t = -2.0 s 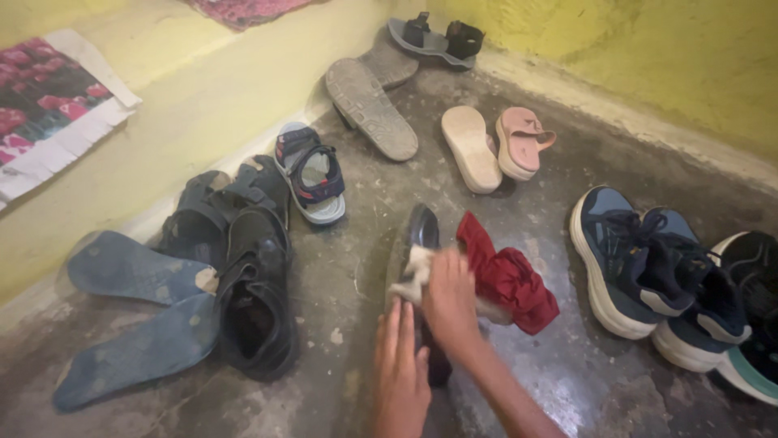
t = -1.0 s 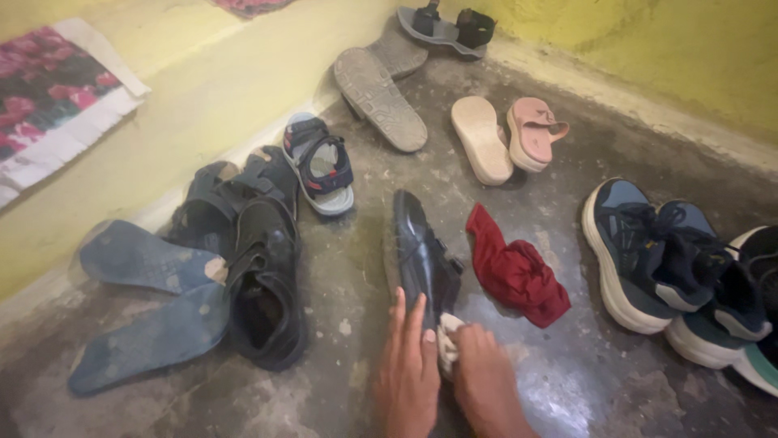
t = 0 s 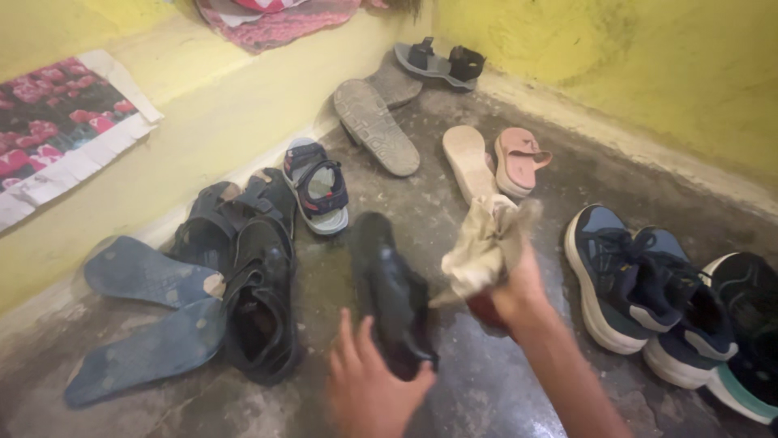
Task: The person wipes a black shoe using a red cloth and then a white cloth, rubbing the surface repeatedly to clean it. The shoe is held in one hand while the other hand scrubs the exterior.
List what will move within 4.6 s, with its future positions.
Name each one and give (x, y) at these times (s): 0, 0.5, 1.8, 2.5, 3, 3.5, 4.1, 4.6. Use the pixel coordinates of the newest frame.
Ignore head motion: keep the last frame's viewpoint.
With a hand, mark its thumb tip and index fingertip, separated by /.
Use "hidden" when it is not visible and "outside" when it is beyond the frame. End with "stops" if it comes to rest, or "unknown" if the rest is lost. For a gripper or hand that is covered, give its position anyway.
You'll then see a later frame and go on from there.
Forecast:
black strap shoe: (394, 296) (388, 313) (401, 307) (399, 308) (392, 285) (390, 290) (391, 294) (383, 296)
white cloth: (485, 247) (455, 254) (418, 264) (448, 263) (415, 282) (385, 344) (420, 294) (411, 291)
left hand: (421, 366)/(360, 312) (363, 355)/(343, 303) (398, 375)/(398, 311) (404, 355)/(341, 320) (394, 339)/(363, 333) (380, 348)/(357, 323) (382, 344)/(362, 331) (369, 351)/(350, 343)
right hand: (514, 213)/(488, 212) (490, 262)/(496, 245) (424, 267)/(428, 253) (449, 267)/(442, 261) (416, 314)/(423, 287) (404, 363)/(407, 335) (415, 306)/(431, 285) (413, 319)/(417, 298)

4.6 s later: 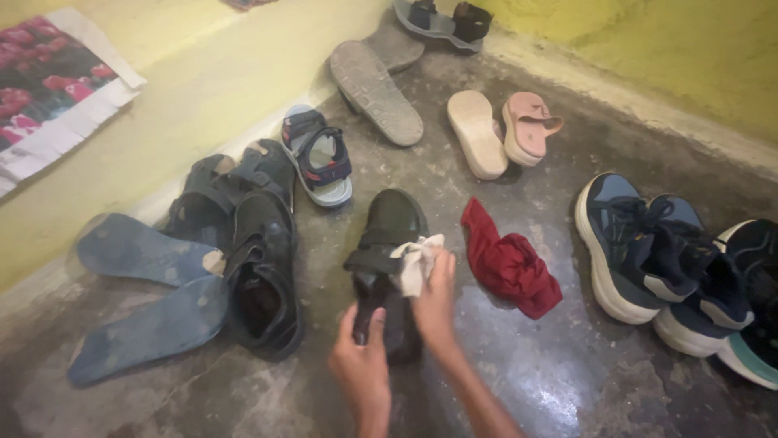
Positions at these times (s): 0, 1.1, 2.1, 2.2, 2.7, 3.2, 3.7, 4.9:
black strap shoe: (388, 268) (404, 257) (420, 360) (427, 349) (422, 343) (377, 329) (429, 295) (376, 291)
white cloth: (417, 262) (466, 277) (344, 279) (333, 268) (458, 303) (350, 258) (493, 316) hidden
left hand: (375, 323)/(355, 315) (435, 327)/(423, 308) (377, 300)/(395, 285) (383, 302)/(400, 292) (384, 300)/(410, 292) (396, 313)/(412, 289) (441, 323)/(440, 319) (402, 319)/(404, 334)
right hand: (419, 290)/(424, 269) (487, 273)/(477, 264) (398, 271)/(383, 259) (380, 244)/(377, 242) (452, 302)/(461, 297) (374, 260)/(397, 263) (543, 288)/(512, 283) (395, 287)/(390, 267)

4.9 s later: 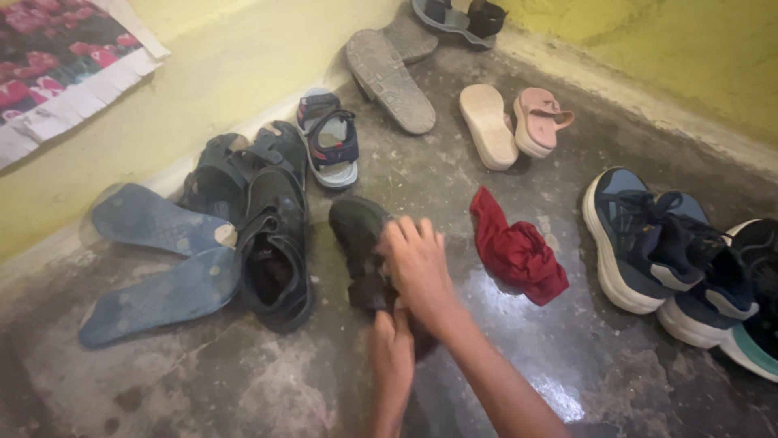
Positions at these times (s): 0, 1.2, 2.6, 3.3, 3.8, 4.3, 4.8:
black strap shoe: (374, 270) (396, 275) (388, 272) (377, 263) (372, 284) (417, 326) (439, 330)
white cloth: hidden (491, 253) (414, 222) (421, 185) (404, 283) (420, 312) (384, 271)
left hand: (399, 298)/(400, 314) (397, 294)/(378, 303) (404, 293)/(382, 293) (393, 302)/(390, 280) (376, 287)/(385, 315) (366, 291)/(384, 289) (379, 285)/(388, 283)
right hand: (394, 263)/(391, 244) (485, 261)/(487, 252) (439, 247)/(430, 228) (433, 188)/(428, 173) (423, 288)/(406, 276) (429, 320)/(418, 299) (413, 289)/(405, 267)

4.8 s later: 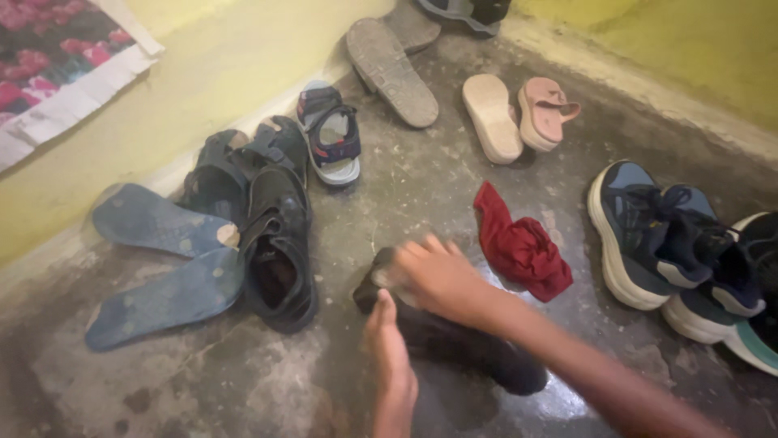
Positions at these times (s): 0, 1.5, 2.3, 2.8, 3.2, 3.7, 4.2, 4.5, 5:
black strap shoe: (444, 335) (429, 333) (401, 272) (371, 236) (385, 232) (387, 229) (388, 229) (382, 232) (396, 244)
white cloth: (387, 279) (450, 327) (470, 236) (489, 292) (488, 298) (473, 302) (465, 302) (468, 289) (489, 292)
left hand: (381, 292)/(391, 288) (381, 288)/(391, 300) (369, 293)/(375, 286) (387, 288)/(363, 250) (392, 270)/(379, 253) (380, 269)/(379, 262) (382, 271)/(380, 263) (409, 277)/(387, 265) (399, 316)/(385, 282)
right hand: (417, 296)/(408, 274) (468, 329)/(457, 312) (480, 227)/(479, 215) (493, 277)/(481, 266) (490, 284)/(479, 273) (473, 285)/(464, 279) (467, 287)/(457, 282) (472, 271)/(462, 262) (486, 275)/(479, 263)

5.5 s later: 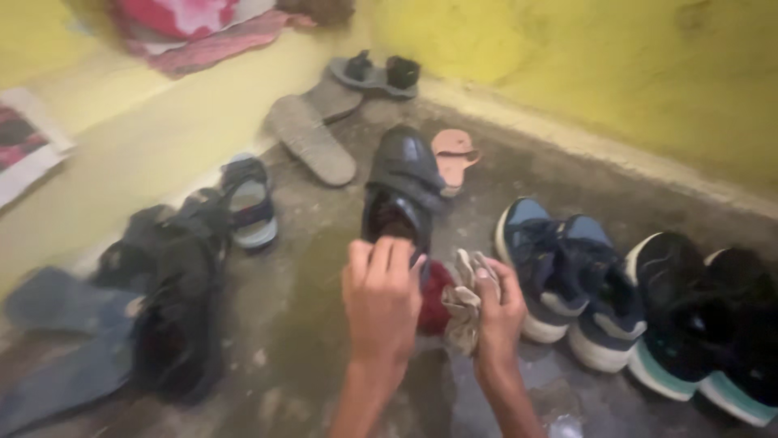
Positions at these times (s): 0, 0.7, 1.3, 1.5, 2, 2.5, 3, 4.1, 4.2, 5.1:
black strap shoe: (400, 197) (529, 166) stops
black strap shoe: (180, 311) (180, 311) (180, 311) (198, 285) (294, 317) (293, 330) (297, 332) (318, 343) (318, 359) (290, 343)
white cloth: (466, 304) (521, 300) (455, 308) stops
red cloth: (434, 298) (434, 298) (433, 304) (438, 320) (329, 355) (344, 386) (345, 376) (363, 316) (360, 340) (238, 271)
left hand: (420, 264)/(408, 252) (500, 233)/(479, 206) (350, 314)/(327, 288) (232, 358)/(212, 319) (314, 401)/(305, 369) (321, 409)/(313, 371) (310, 414)/(310, 377) (309, 412)/(328, 345) (315, 411)/(325, 343) (286, 385)/(290, 377)
right hand: (482, 273)/(479, 261) (540, 280)/(542, 271) (449, 289)/(449, 266) (472, 297)/(446, 285) (312, 375)/(322, 336) (325, 383)/(325, 361) (329, 364)/(329, 340) (381, 342)/(354, 318) (364, 345)/(344, 319) (241, 291)/(233, 260)

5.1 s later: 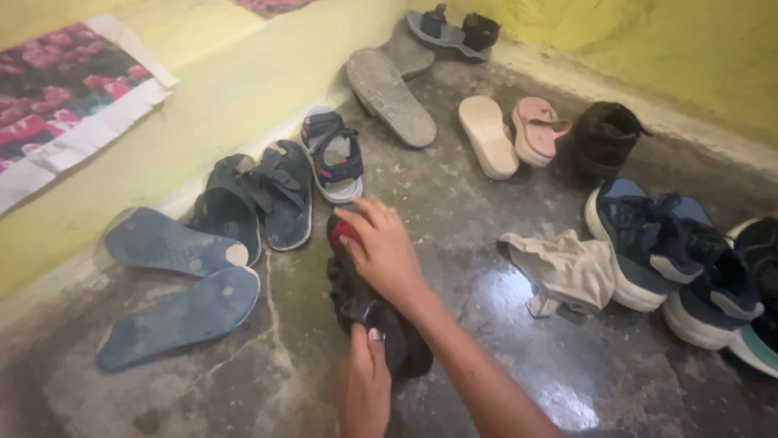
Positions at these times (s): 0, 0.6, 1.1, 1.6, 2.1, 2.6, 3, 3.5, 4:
black strap shoe: (371, 304) (375, 309) (362, 300) (358, 294) (364, 281) (374, 288) (367, 302) (367, 298) (359, 296)
red cloth: (344, 231) (350, 219) (351, 232) (361, 252) (390, 311) (400, 351) (359, 248) (341, 213) (359, 248)
left hand: (377, 341)/(373, 335) (376, 331)/(376, 336) (372, 328)/(370, 329) (373, 324)/(366, 320) (376, 326)/(371, 329) (374, 322)/(374, 327) (371, 324)/(375, 320) (377, 331)/(379, 326) (366, 328)/(374, 326)
right hand: (355, 248)/(349, 219) (353, 225)/(353, 205) (366, 246)/(366, 228) (368, 261)/(375, 242) (388, 320)/(387, 301) (405, 357)/(400, 333) (370, 255)/(367, 239) (346, 221)/(349, 205) (363, 257)/(362, 241)

